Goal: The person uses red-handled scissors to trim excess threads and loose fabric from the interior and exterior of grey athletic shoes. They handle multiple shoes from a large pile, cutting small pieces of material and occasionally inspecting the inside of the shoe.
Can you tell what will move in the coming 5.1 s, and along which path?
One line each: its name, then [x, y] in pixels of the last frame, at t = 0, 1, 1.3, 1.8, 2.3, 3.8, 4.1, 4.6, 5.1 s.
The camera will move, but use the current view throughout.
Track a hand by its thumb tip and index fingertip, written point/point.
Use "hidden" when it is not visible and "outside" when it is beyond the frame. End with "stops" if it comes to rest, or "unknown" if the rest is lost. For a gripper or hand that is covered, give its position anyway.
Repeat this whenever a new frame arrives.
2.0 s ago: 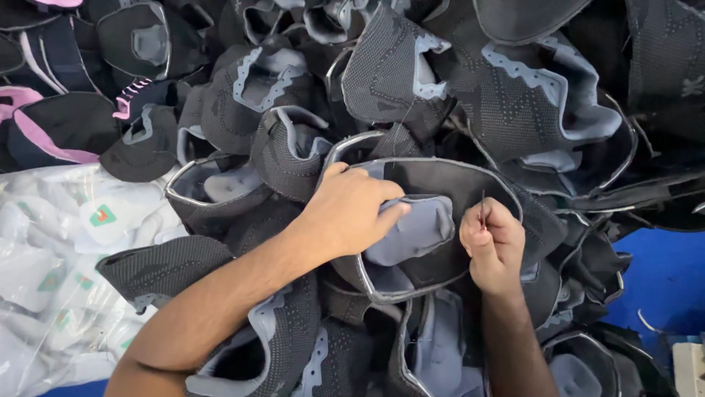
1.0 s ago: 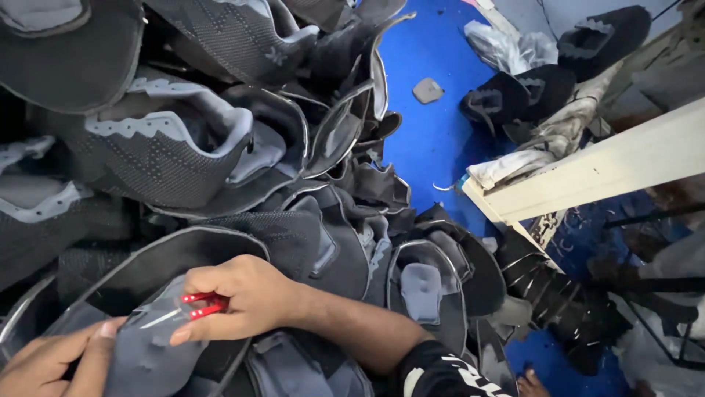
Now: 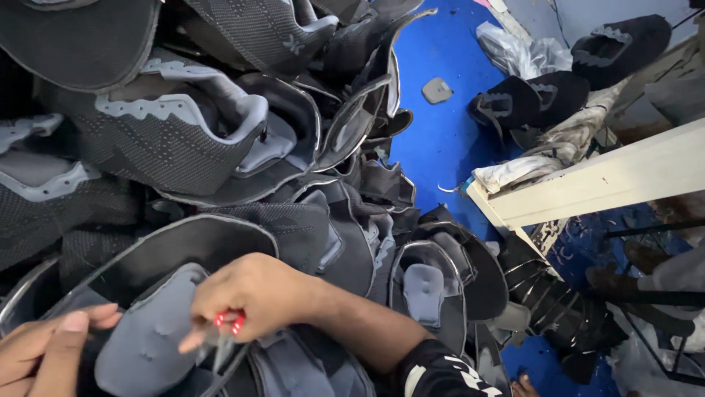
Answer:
red-handled thread snips: [227, 331] [217, 332] [239, 291] [266, 240] [279, 223] [250, 249] [225, 276] [237, 271] [243, 288]
grey knit shoe upper with labelled tongue: [160, 309] [170, 305] [147, 352] [160, 247] [182, 238] [143, 320] [146, 323] [171, 322] [170, 323]
left hand: [79, 313]/[104, 310] [76, 315]/[100, 312] outside/[49, 308] [98, 320]/[64, 275] [103, 348]/[109, 290] [56, 337]/[107, 289] [72, 351]/[126, 292] [122, 354]/[157, 291] [119, 353]/[145, 285]
right hand: [220, 331]/[213, 323] [234, 327]/[203, 319] [271, 256]/[262, 238] [237, 251]/[233, 240] [257, 236]/[260, 229] [222, 275]/[210, 232] [225, 293]/[241, 251] [220, 290]/[242, 253] [226, 304]/[246, 275]

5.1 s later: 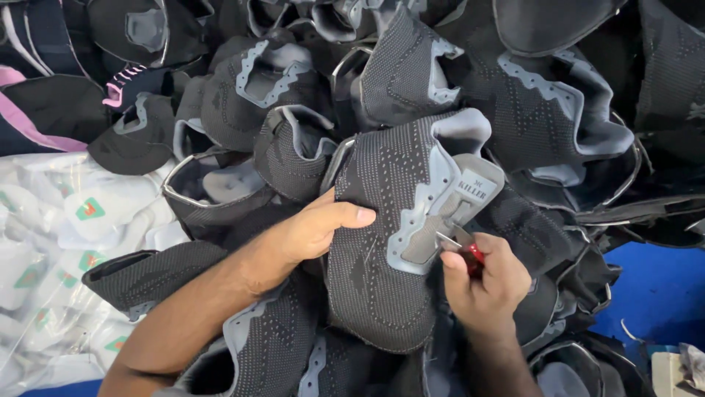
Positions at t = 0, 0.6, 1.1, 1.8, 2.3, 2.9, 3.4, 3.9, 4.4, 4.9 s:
red-handled thread snips: [463, 248] [497, 244] [482, 241] [481, 243] [479, 246] [478, 247] [481, 246] [490, 242] [520, 255] [489, 236]
grey knit shoe upper with labelled tongue: [402, 226] [401, 214] [394, 229] [394, 231] [394, 243] [393, 244] [397, 246] [395, 238] stops
right hand: [445, 248]/[469, 241] [502, 258]/[491, 250] [462, 240]/[487, 236] [463, 242]/[482, 240] [459, 247]/[476, 242] [458, 250]/[479, 244] [458, 247]/[479, 243] [483, 247]/[482, 248] [501, 263]/[499, 260] [489, 241]/[482, 241]

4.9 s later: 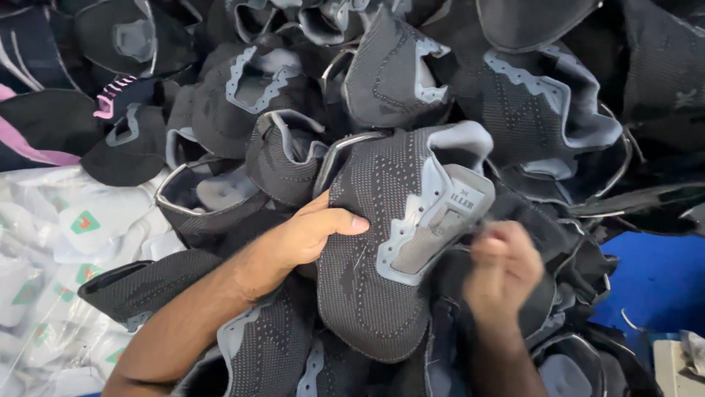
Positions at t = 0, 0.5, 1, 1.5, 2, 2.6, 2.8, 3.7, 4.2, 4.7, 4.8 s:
red-handled thread snips: [485, 234] [522, 247] [526, 246] [468, 230] [495, 223] [580, 294] [579, 367] [490, 259] [562, 230] [486, 232] [477, 236]
grey knit shoe upper with labelled tongue: [393, 237] [393, 237] [398, 237] [395, 238] [414, 208] [484, 207] [557, 233] [415, 162] [409, 166] [417, 168] [418, 174]
left hand: [359, 226]/[394, 190] [358, 225]/[394, 194] [361, 229]/[395, 199] [359, 229]/[396, 199] [352, 222]/[384, 179] [396, 209]/[378, 146] [387, 273]/[405, 180] [384, 212]/[396, 175] [369, 209]/[384, 186] [367, 207]/[379, 178] [359, 191]/[367, 160]
right hand: [484, 239]/[478, 239] [527, 258]/[508, 249] [519, 254]/[501, 250] [482, 243]/[483, 247] [470, 232]/[486, 218] [525, 268]/[600, 241] [495, 297]/[515, 244] [463, 228]/[515, 200] [539, 206]/[542, 213] [464, 224]/[470, 208] [456, 219]/[462, 235]

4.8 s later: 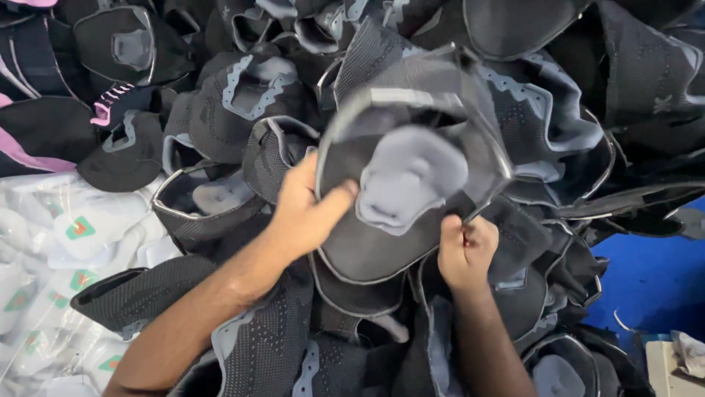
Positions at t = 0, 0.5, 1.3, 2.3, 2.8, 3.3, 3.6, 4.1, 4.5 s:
red-handled thread snips: [468, 232] [457, 237] [437, 248] [460, 231] [508, 228] [492, 229] [501, 230] [505, 247] [502, 246]
grey knit shoe upper with labelled tongue: [410, 171] [367, 175] [362, 168] [384, 175] [426, 185] [420, 188] [416, 192] [433, 200] [428, 205]
left hand: [352, 188]/[360, 158] [398, 258]/[427, 215] [400, 227]/[398, 219] [351, 165]/[331, 120] [339, 204]/[374, 187] [344, 229]/[402, 217] [358, 206]/[393, 189] [363, 203]/[380, 175] [352, 212]/[376, 183]
right hand: [448, 215]/[454, 231] [416, 246]/[415, 260] [425, 255]/[444, 244] [423, 230]/[452, 240] [472, 215]/[485, 227] [452, 213]/[469, 233] [462, 213]/[473, 228] [483, 233]/[495, 200] [451, 245]/[452, 212]

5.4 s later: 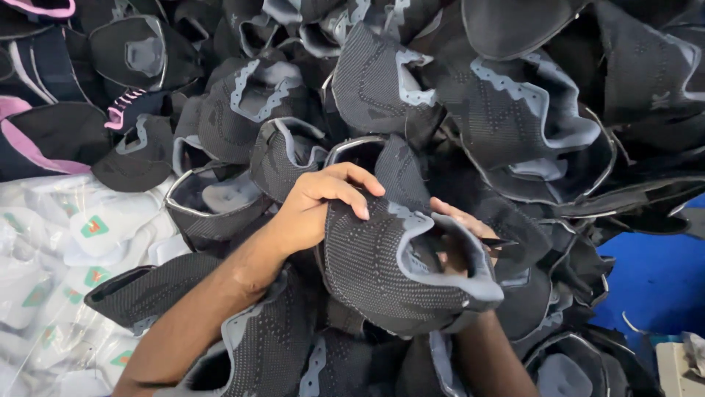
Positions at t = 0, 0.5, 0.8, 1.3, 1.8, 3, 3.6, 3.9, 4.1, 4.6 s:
red-handled thread snips: [496, 243] [493, 241] [481, 241] [461, 242] [459, 246] hidden [419, 308] [503, 265] outside [610, 110]
grey knit shoe upper with labelled tongue: [402, 259] [403, 258] [437, 209] [378, 31] hidden hidden hidden hidden hidden hidden
grey knit shoe upper: [402, 171] [402, 171] [402, 171] [402, 171] [401, 186] [517, 216] [363, 256] [381, 248] stops
grey knit shoe upper: [650, 64] [650, 64] [650, 64] [650, 64] [650, 64] [650, 64] [650, 64] [650, 64] [650, 64] [518, 87]
left hand: [363, 216]/[365, 216] [360, 211]/[363, 209] [345, 179]/[362, 156] [273, 21]/outside [309, 130]/[301, 108] [361, 215]/[356, 165] [347, 221]/[353, 196] [369, 211]/[371, 209] [374, 218]/[371, 215] [366, 207]/[369, 202]
right hand: [455, 232]/[446, 211] [437, 243]/[442, 214] [458, 221]/[443, 206] [420, 238]/[451, 198] [424, 231]/[432, 221] [530, 237]/[538, 213] [398, 301]/[376, 276] [488, 264]/[465, 245] [659, 11]/[662, 29] [560, 87]/[559, 94]

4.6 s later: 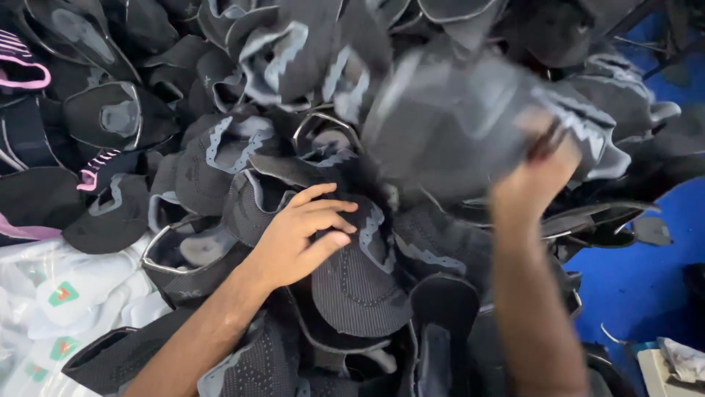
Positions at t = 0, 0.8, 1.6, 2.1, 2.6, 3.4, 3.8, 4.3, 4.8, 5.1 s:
red-handled thread snips: [548, 141] [402, 331] [497, 252] [502, 240] [419, 274] [432, 272] [434, 275] [420, 257] [407, 252] [404, 249]
grey knit shoe upper: [463, 127] [346, 307] [364, 276] [364, 276] [364, 276] [376, 268] [370, 263] [373, 264] stops
left hand: [342, 237]/[346, 232] [407, 262]/[394, 262] [427, 246]/[433, 239] [406, 231]/[412, 232] [396, 245]/[406, 245] [394, 271]/[380, 261] [375, 231]/[372, 232] [378, 238]/[375, 241] [353, 239]/[358, 216] [362, 233]/[360, 215]
right hand: [505, 123]/[505, 129] [390, 312]/[387, 306] [496, 252]/[506, 260] [499, 251]/[501, 264] [397, 272]/[421, 280] [428, 281]/[434, 291] [429, 284]/[433, 287] [411, 257]/[431, 267] [398, 260]/[423, 266] [393, 256]/[420, 266]

